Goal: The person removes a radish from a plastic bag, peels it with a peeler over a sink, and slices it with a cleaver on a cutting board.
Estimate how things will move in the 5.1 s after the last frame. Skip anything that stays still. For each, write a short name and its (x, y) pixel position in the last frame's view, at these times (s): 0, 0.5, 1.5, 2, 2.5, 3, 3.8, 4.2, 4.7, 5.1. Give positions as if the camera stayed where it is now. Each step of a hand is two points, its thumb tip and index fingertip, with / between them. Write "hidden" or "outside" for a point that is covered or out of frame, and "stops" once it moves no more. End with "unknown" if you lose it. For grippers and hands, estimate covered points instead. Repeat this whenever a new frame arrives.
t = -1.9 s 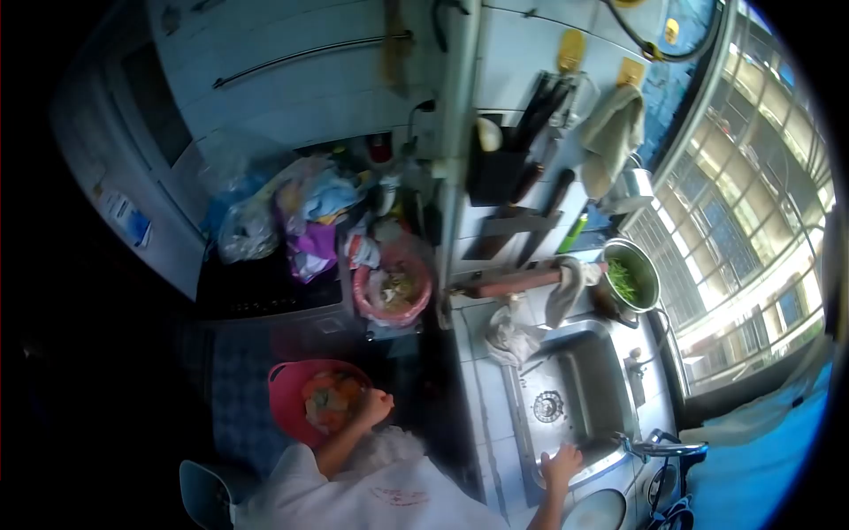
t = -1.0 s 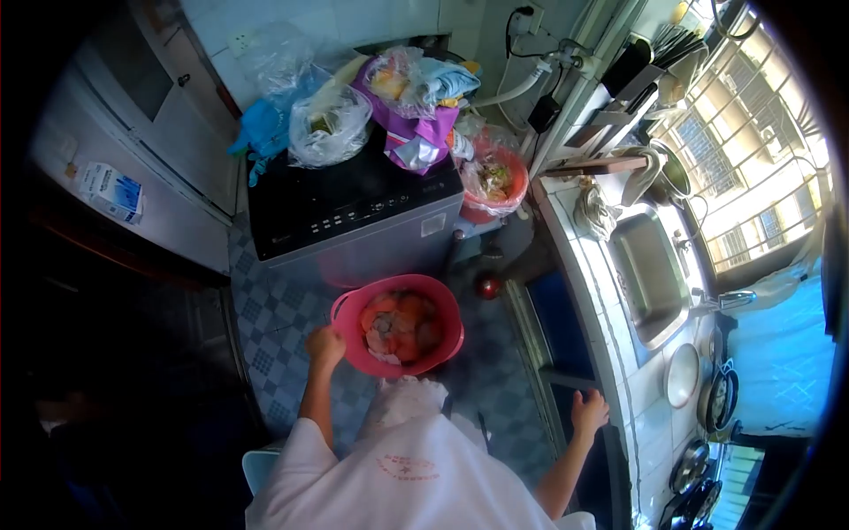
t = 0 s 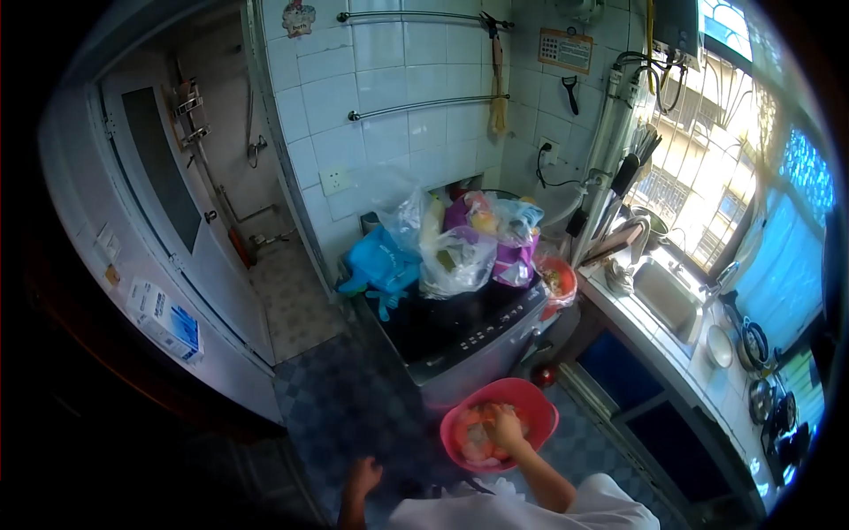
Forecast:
white radish: (431, 228) (431, 228) (431, 228) (438, 226) (403, 195) (407, 216) (381, 209) (367, 252) (421, 297) (438, 326)
clear plastic bag: (395, 203) (395, 203) (364, 165) (431, 253) (417, 207) (372, 229) (361, 213) (415, 187) (428, 265) (431, 229)
left hand: (384, 466)/(373, 458) (335, 447)/(328, 442) (355, 258)/(363, 256) (353, 270)/(361, 271) (358, 252)/(368, 248) (352, 227)/(356, 220) (356, 144)/(357, 146) (399, 117)/(402, 118) (443, 224)/(448, 212) (443, 182)/(445, 183)
right hand: (486, 422)/(489, 406) (424, 302)/(434, 280) (378, 196)/(380, 195) (434, 239)/(445, 239) (400, 187)/(405, 196) (388, 218)/(405, 223) (355, 220)/(387, 214) (347, 264)/(374, 257) (393, 305)/(426, 303) (414, 327)/(445, 331)

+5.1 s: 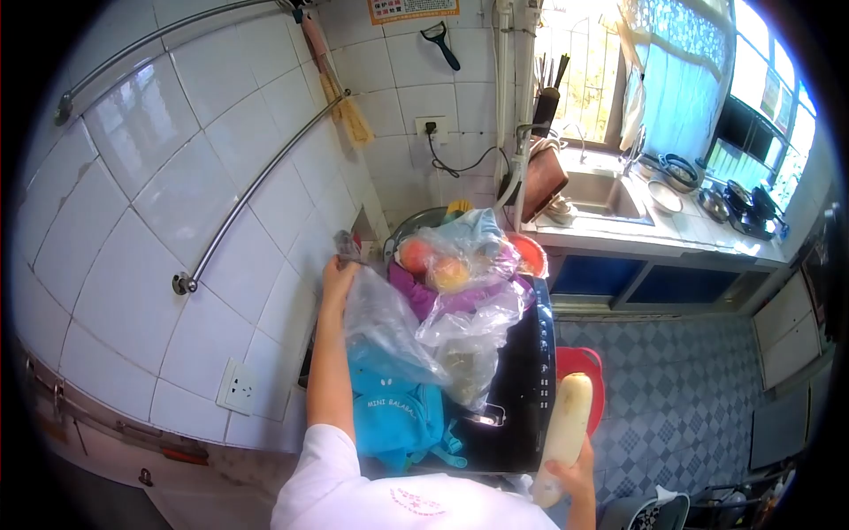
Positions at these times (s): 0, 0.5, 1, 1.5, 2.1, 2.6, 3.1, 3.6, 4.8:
white radish: (562, 437) (571, 427) (584, 429) (597, 429) (609, 448) outside (716, 471) (775, 398) (703, 244)
clear plastic bag: (385, 325) (389, 358) (385, 343) (378, 340) (418, 352) stops
white price sticker: hidden hidden hidden hidden hidden hidden (685, 493) (755, 412) (691, 253)
left hand: (357, 262)/(355, 259) (386, 296)/(359, 266) (393, 327)/(386, 295) (379, 307)/(379, 300) (522, 430)/(531, 421) outside/(559, 524) (690, 496)/(680, 472) (758, 422)/(751, 404) (695, 253)/(688, 259)
right hand: (547, 462)/(566, 432) (556, 448)/(573, 418) (570, 447)/(582, 420) (581, 451)/(591, 422) (601, 472)/(593, 436) (633, 525)/(591, 521) (711, 463)/(696, 452) (771, 395)/(761, 391) (708, 253)/(704, 260)

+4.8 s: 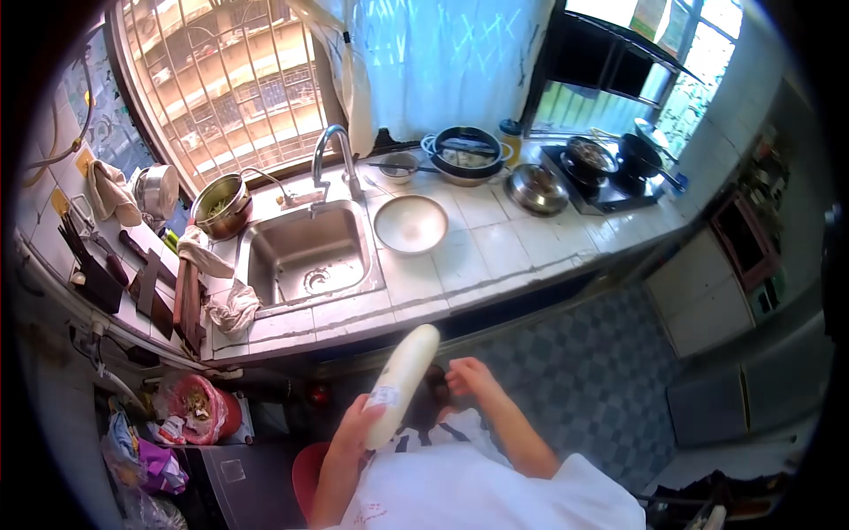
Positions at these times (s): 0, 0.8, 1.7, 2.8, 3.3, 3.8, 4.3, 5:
white radish: (401, 384) (314, 320) (217, 386) (212, 382) (212, 402) (233, 341) (359, 296) hidden
brown wooden cutting board: (188, 302) (188, 302) (188, 302) (187, 282) (188, 275) (313, 221) (500, 234) (548, 249)
beige dishcloth: (202, 252) (202, 252) (193, 249) (241, 205) stops
white price sticker: (382, 397) (311, 332) (220, 398) (215, 391) (215, 415) (226, 359) (343, 312) hidden
left hand: (380, 407)/(383, 400) (310, 333)/(312, 341) (220, 401)/(219, 404) (214, 395)/(215, 400) (214, 419)/(214, 420) (221, 368)/(224, 356) (339, 319)/(339, 311) unknown
right hand: (452, 361)/(451, 366) (356, 260)/(354, 266) (189, 238)/(193, 234) (175, 258)/(192, 269) (193, 257)/(195, 256) (351, 231)/(352, 211) (539, 258)/(535, 245) (578, 273)/(575, 265)

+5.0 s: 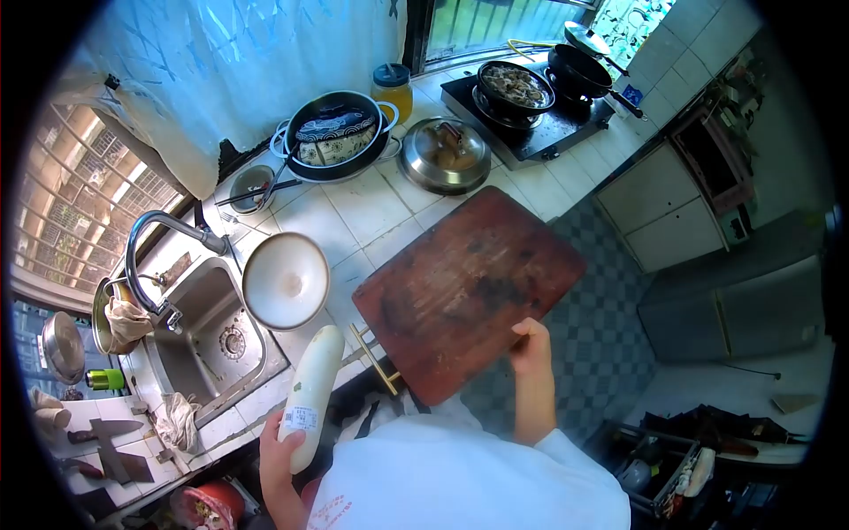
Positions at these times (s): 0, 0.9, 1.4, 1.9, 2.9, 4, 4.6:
white radish: hidden (315, 394) (319, 388) (337, 373) hidden (217, 472) (206, 471)
brown wooden cutting board: (468, 293) (455, 251) (450, 287) (451, 278) (349, 353) stops
white price sticker: hidden (308, 416) (312, 410) (329, 392) hidden (222, 481) (210, 476)
right hand: (516, 326)/(511, 306) (470, 259)/(453, 246) (470, 328)/(463, 317) (472, 315)/(466, 304) (264, 441)/(254, 432) (220, 459)/(217, 455) (213, 478)/(205, 469)

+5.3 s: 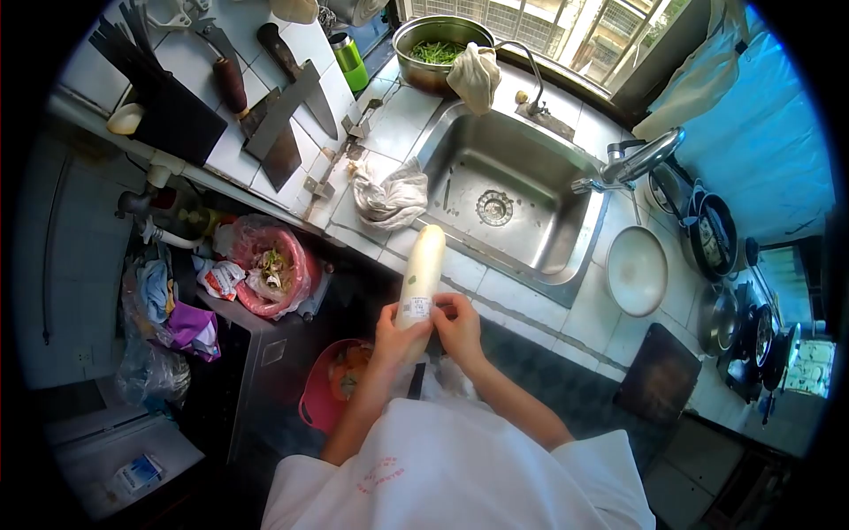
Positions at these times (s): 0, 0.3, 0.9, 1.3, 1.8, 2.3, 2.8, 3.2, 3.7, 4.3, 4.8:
white radish: (419, 288) (416, 290) (410, 290) (412, 289) (393, 296) (365, 278) (370, 283) (373, 271) (365, 277) (379, 280) (329, 286)
dark blue peeler: hidden hidden hidden hidden hidden hidden hidden hidden hidden (101, 106) (413, 210)
white price sticker: (418, 307) (412, 307) (407, 308) (408, 309) (377, 270) hidden hidden hidden hidden hidden hidden
left hand: (427, 322)/(404, 303) (423, 325)/(400, 303) (415, 324)/(395, 302) (420, 335)/(397, 300) (396, 323)/(388, 301) (352, 305)/(365, 286) (358, 289)/(374, 282) (358, 284)/(373, 277) (351, 286)/(369, 286) (359, 281)/(387, 290) (300, 293)/(336, 289)
right hand: (434, 311)/(437, 300) (431, 298)/(435, 294) (424, 303)/(428, 301) (423, 301)/(424, 305) (371, 268)/(377, 272) (282, 268)/(288, 264) (268, 266)/(264, 254) (116, 308)/(113, 299) (77, 102)/(73, 98) (90, 125)/(120, 78) (405, 193)/(409, 193)

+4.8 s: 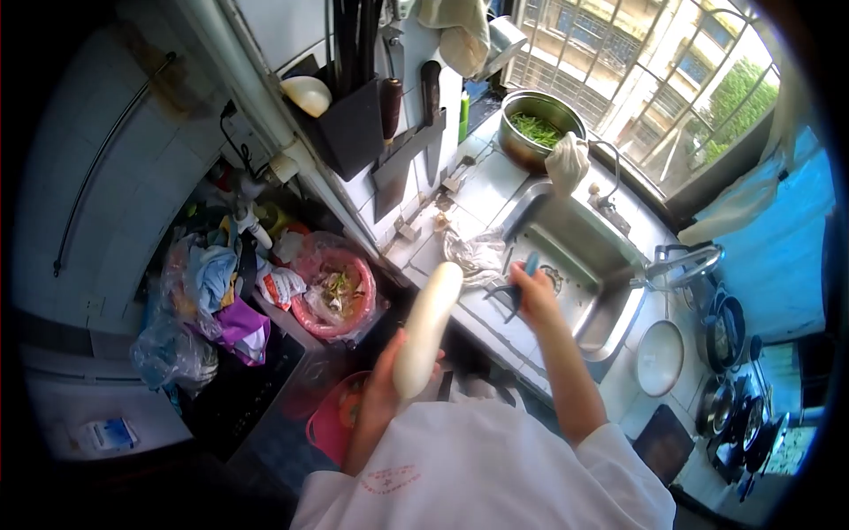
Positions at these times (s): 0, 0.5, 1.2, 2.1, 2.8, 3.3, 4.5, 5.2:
white radish: (427, 331) (340, 365) (307, 339) (299, 344) (299, 334) (327, 334) (591, 347) (563, 343)
dark blue peeler: (519, 282) (304, 295) (297, 259) (290, 265) (333, 278) (402, 288) (631, 328) (612, 282)
left hand: (398, 332)/(430, 335) (326, 371)/(351, 358) (297, 360)/(324, 348) (289, 368)/(316, 357) (319, 357)/(290, 331) (324, 373)/(326, 340) (593, 358)/(585, 346) (567, 359)/(554, 345)
right hand: (512, 265)/(512, 264) (300, 312)/(306, 294) (295, 267)/(303, 249) (298, 274)/(298, 259) (333, 283)/(340, 271) (391, 284)/(403, 280) (622, 318)/(626, 321) (598, 277)/(615, 279)

